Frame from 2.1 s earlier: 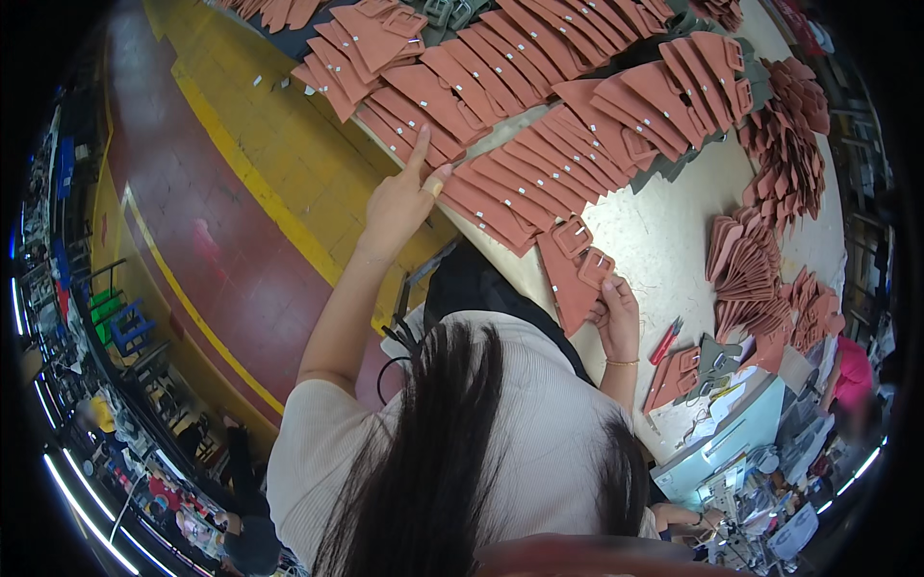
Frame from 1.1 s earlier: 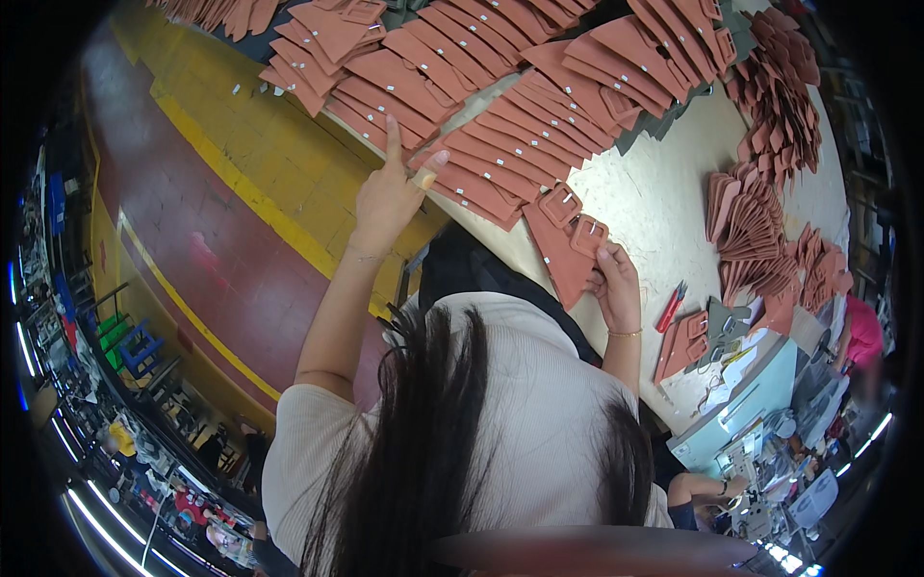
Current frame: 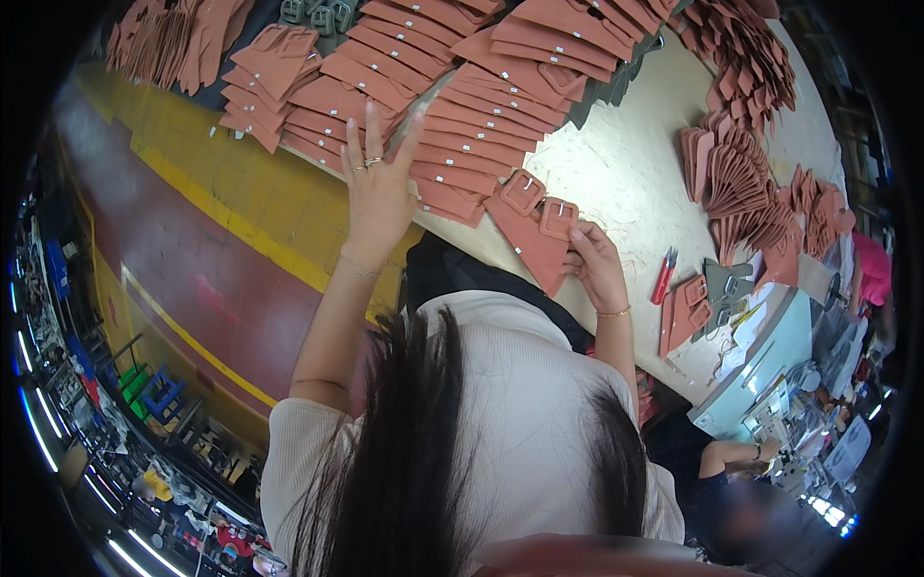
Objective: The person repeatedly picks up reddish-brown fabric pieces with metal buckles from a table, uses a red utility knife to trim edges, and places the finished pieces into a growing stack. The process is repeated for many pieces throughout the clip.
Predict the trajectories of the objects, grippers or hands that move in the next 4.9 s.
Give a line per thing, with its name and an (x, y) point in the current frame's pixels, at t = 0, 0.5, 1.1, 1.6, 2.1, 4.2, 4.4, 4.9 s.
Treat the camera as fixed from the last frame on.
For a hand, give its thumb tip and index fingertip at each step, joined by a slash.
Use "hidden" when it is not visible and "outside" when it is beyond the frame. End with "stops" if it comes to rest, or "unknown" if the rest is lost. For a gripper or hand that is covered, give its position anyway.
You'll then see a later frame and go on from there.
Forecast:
left hand: (397, 173)/(420, 114) (405, 178)/(442, 124) (439, 150)/(441, 134) (464, 140)/(465, 105) (483, 115)/(484, 74) (510, 87)/(508, 80) (523, 89)/(520, 76) (545, 49)/(543, 51)

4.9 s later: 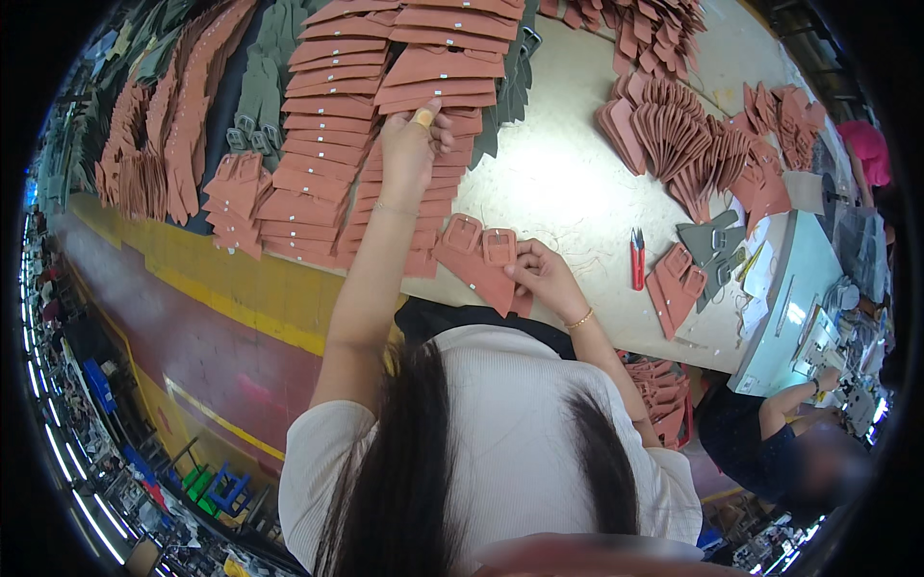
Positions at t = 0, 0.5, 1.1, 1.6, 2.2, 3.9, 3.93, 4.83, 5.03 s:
reddish-brown double-buckle fabric piece: (481, 260) (496, 260) (461, 201) (380, 169) (247, 166) (235, 172) stops
reddish-brown double-buckle fabric piece: (437, 120) (398, 121) (454, 211) (380, 178) (249, 173) hidden hidden hidden hidden
reddish-brown double-buckle fabric piece: hidden (503, 279) (503, 279) (503, 279) (503, 279) (502, 246) (502, 245) (498, 240) (496, 240)
left hand: (435, 100)/(437, 101) (375, 111)/(388, 106) (404, 210)/(430, 180) (350, 182)/(332, 158) (232, 176)/(229, 175) (308, 117)/(313, 109) (316, 117)/(321, 109) (386, 149)/(412, 110) (387, 144)/(411, 102)
right hand: (507, 268)/(506, 256) (525, 258)/(523, 242) (503, 217)/(504, 188) (487, 231)/(482, 209) (516, 243)/(510, 231) (521, 245)/(530, 226) (521, 244)/(530, 225) (518, 239)/(530, 223) (516, 239)/(529, 223)

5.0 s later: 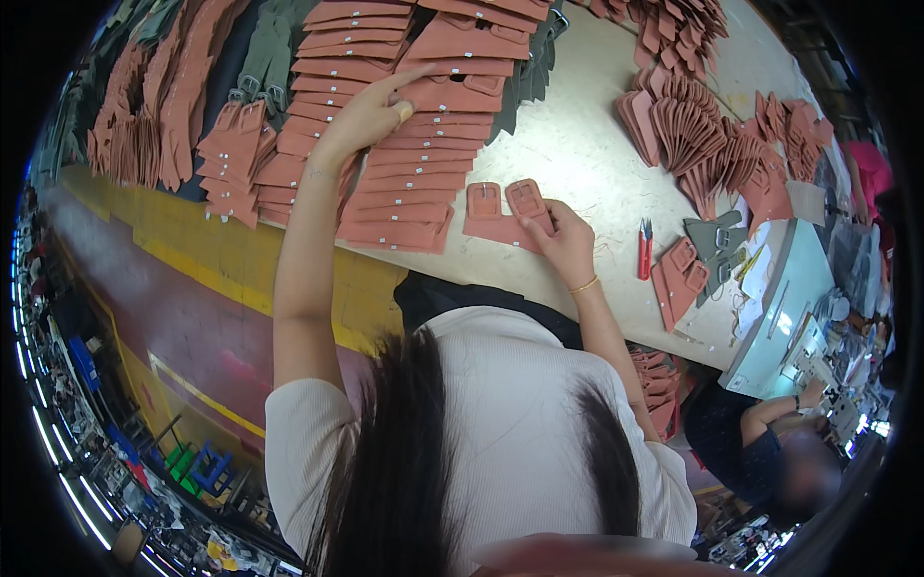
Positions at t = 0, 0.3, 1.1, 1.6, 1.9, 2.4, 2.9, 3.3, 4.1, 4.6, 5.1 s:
reddish-brown double-buckle fabric piece: (504, 219) (505, 219) (541, 211) (502, 156) (494, 157) (237, 100) (241, 118) (232, 132) (240, 122) stops
reddish-brown double-buckle fabric piece: (455, 95) (456, 95) (447, 101) (491, 163) (487, 165) (230, 111) (236, 126) hidden hidden hidden hidden
left hand: (402, 112)/(429, 72) (424, 91)/(439, 69) (432, 106)/(438, 90) (450, 153)/(480, 135) (483, 165)/(482, 137) (222, 110)/(221, 108) (232, 127)/(228, 141) (218, 126)/(213, 149) (528, 209)/(521, 206) (612, 79)/(604, 87) (669, 104)/(648, 89)
right hand: (525, 220)/(539, 205) (525, 220)/(538, 207) (567, 211)/(564, 191) (543, 180)/(538, 158) (531, 184)/(529, 158) (539, 209)/(534, 194) (530, 213)/(525, 201) (525, 226)/(524, 212) (626, 144)/(671, 134) (649, 132)/(689, 104) (664, 131)/(696, 109)

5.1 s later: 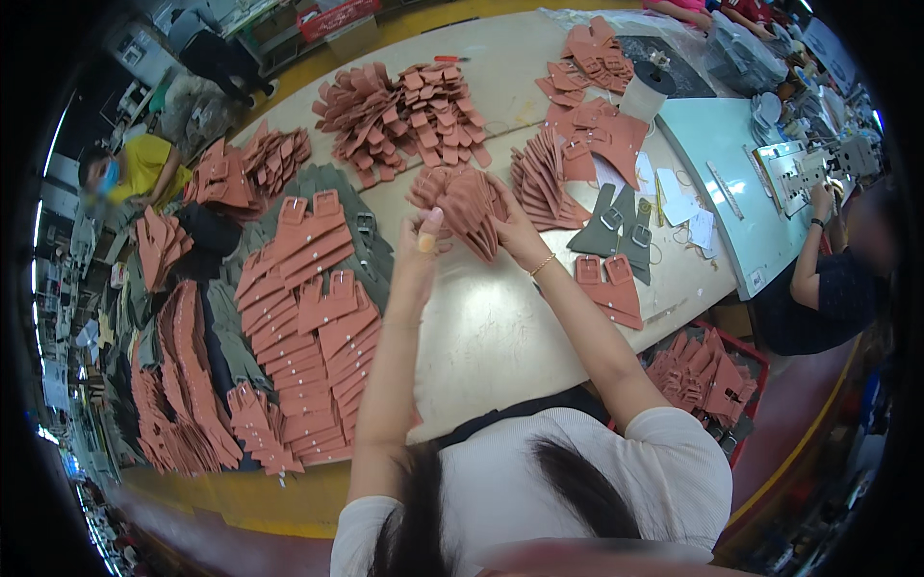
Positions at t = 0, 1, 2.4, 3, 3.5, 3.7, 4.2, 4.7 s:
bundle of reddish-brown buckle pieces: (459, 206) (463, 265) (470, 267) (449, 280) (441, 316) (444, 330) (495, 360) (475, 357)
thin reddish tie string: hidden hidden (434, 302) (473, 304) (462, 268) (484, 284) (491, 293) (492, 262)
left hand: (443, 213)/(439, 208) (423, 243)/(421, 244) (450, 270)/(430, 261) (420, 276)/(414, 261) (401, 324)/(395, 294) (385, 335)/(407, 302) (469, 350)/(468, 320) (458, 358)/(449, 325)
right hand: (480, 216)/(484, 174) (476, 300)/(482, 290) (435, 350)/(418, 306) (511, 332)/(505, 323) (483, 262)/(479, 259) (499, 280)/(498, 280) (495, 273)/(495, 271) (496, 217)/(497, 225)

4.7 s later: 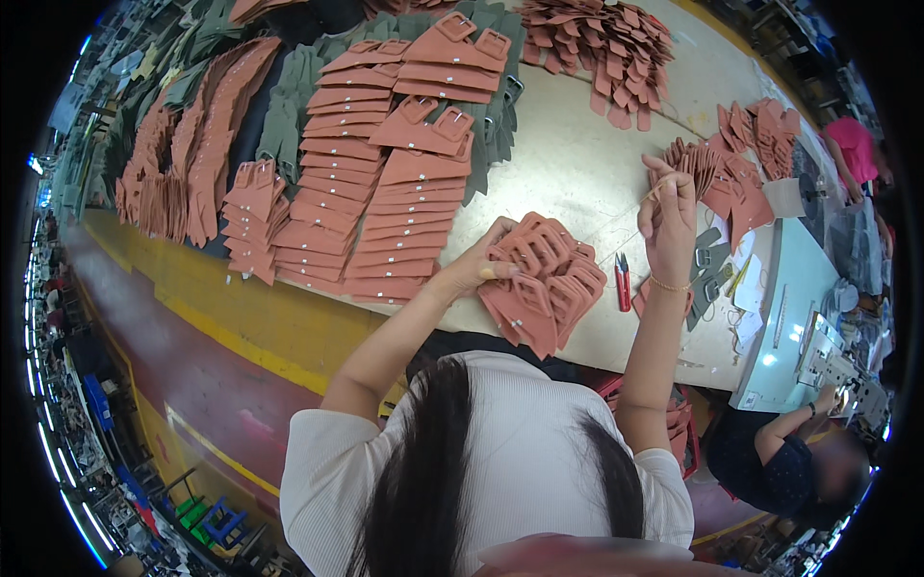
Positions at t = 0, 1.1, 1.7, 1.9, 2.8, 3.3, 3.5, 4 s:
bundle of reddish-brown buckle pieces: (543, 281) (558, 307) (569, 260) (563, 265) (551, 283) (544, 280) (542, 271) (550, 272)
thin reddish tie string: (624, 213) (654, 212) hidden hidden hidden hidden hidden hidden
left hand: (522, 270)/(525, 233) (536, 280)/(568, 252) (574, 245)/(555, 220) (566, 261)/(542, 232) (576, 253)/(560, 192) (571, 212)/(583, 209) (561, 195)/(577, 211) (583, 224)/(574, 207)
right hand: (659, 183)/(651, 188) (714, 155)/(705, 164) (664, 243)/(670, 229) (590, 265)/(625, 218) (558, 294)/(584, 262) (586, 286)/(600, 266) (611, 235)/(626, 213) (601, 222)/(611, 202)

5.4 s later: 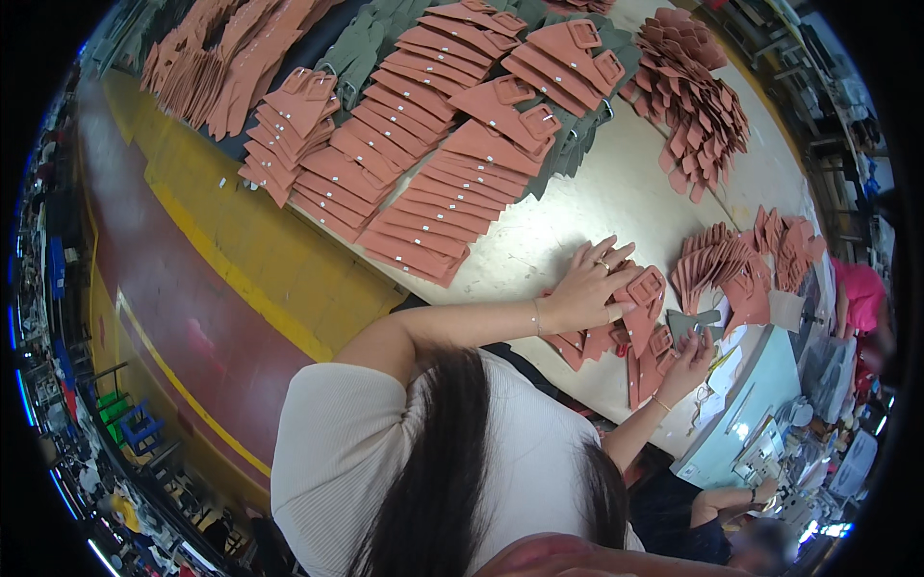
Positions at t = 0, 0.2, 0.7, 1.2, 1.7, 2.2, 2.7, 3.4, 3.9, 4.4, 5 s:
reddish-brown double-buckle fabric piece: (640, 304) (640, 309) (617, 299) (564, 284) (550, 262) (542, 259) (550, 256) (546, 216) (557, 242) (590, 283) (586, 297)
red thread snips: (622, 346) (622, 346) (622, 346) (622, 346) (622, 346) (622, 346) (617, 351) (674, 367) (658, 323) (648, 334) (655, 344)
left hand: (627, 310)/(633, 270) (630, 312)/(636, 283) (625, 289)/(625, 283) (557, 246)/(573, 240) (543, 238)/(555, 222) (537, 235)/(550, 217) (545, 242)/(555, 222) (525, 232)/(554, 213) (546, 240)/(553, 213) (588, 283)/(591, 245) (582, 290)/(591, 265)
right hand: (695, 338)/(702, 328) (700, 355)/(703, 350) (703, 382)/(712, 380) (624, 371)/(654, 364) (597, 373)/(623, 361) (592, 355)/(612, 342) (605, 350)/(626, 346) (669, 357)/(683, 352) (635, 310)/(659, 291) (616, 334)/(632, 299) (618, 345)/(635, 313)

